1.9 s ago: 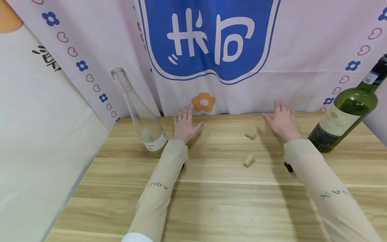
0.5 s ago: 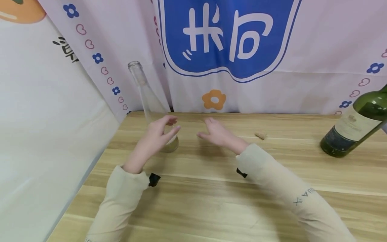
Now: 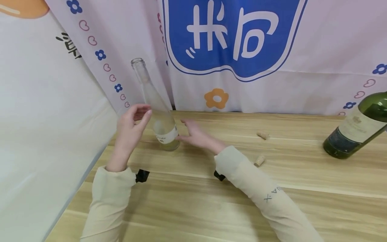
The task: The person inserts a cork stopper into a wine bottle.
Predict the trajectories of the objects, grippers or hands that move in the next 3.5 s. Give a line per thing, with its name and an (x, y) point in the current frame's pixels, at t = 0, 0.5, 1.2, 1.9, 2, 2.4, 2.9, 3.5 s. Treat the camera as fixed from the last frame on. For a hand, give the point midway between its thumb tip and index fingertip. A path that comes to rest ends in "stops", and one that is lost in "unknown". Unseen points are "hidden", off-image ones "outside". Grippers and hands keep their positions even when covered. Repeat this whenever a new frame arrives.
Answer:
clear glass bottle: (158, 113) (158, 113) (174, 117) (216, 128) (220, 128) (231, 131) (234, 132) (233, 134)
left hand: (146, 109) (150, 107) (173, 116) (214, 130) (219, 131) (229, 134) stops
right hand: (173, 128) (162, 128) (177, 134) (213, 147) (218, 148) (226, 150) (234, 151) (252, 157)

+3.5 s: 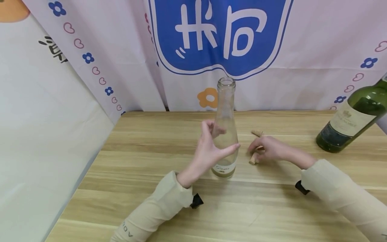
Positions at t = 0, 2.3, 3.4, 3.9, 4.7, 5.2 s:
cork stopper: (254, 159) hidden (225, 75) stops

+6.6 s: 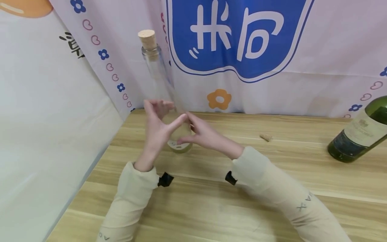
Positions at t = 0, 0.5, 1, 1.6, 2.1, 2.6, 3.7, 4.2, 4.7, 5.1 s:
clear glass bottle: (167, 108) (149, 109) (146, 111) (143, 113) (149, 118) stops
green wine bottle: (366, 127) (366, 127) (366, 127) (366, 127) (366, 127) (366, 127) (366, 127) (366, 127) outside outside
cork stopper: (148, 40) (128, 48) (124, 57) (119, 61) stops
left hand: (170, 110) (150, 108) (145, 110) (143, 111) (140, 105) (203, 123) (262, 147) (296, 146) (326, 136) (339, 137)
right hand: (171, 129) (153, 125) (150, 126) (149, 126) (179, 135) (224, 144) (324, 159) unknown

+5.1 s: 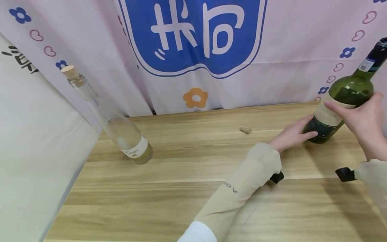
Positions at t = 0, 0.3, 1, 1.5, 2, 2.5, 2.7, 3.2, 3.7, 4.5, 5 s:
green wine bottle: (339, 107) (336, 109) (303, 118) (262, 126) (231, 137) (219, 147) stops
cork stopper: (245, 130) (245, 130) (245, 130) (245, 130) (245, 130) (245, 130) (245, 130) (245, 130) (245, 130) (244, 128) (246, 107)
left hand: (309, 122) (311, 124) (289, 126) (257, 132) (228, 142) (217, 151) (216, 152) (219, 147) stops
right hand: (343, 96) (340, 98) (301, 106) (262, 117) (229, 129) (217, 140) (215, 141) (229, 117) (235, 124) (239, 127) (239, 108)

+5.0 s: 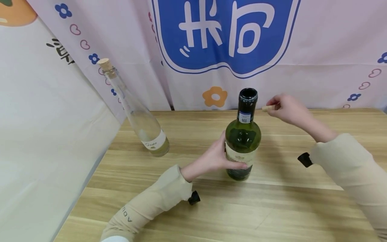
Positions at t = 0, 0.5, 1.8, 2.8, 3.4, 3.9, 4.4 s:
cork stopper: (268, 108) (272, 87) (252, 79) (249, 89) stops
left hand: (237, 146) (237, 147) (237, 146) (237, 146) (237, 146) (237, 148) (236, 156)
right hand: (261, 110) (267, 87) (254, 78) (243, 88) unknown

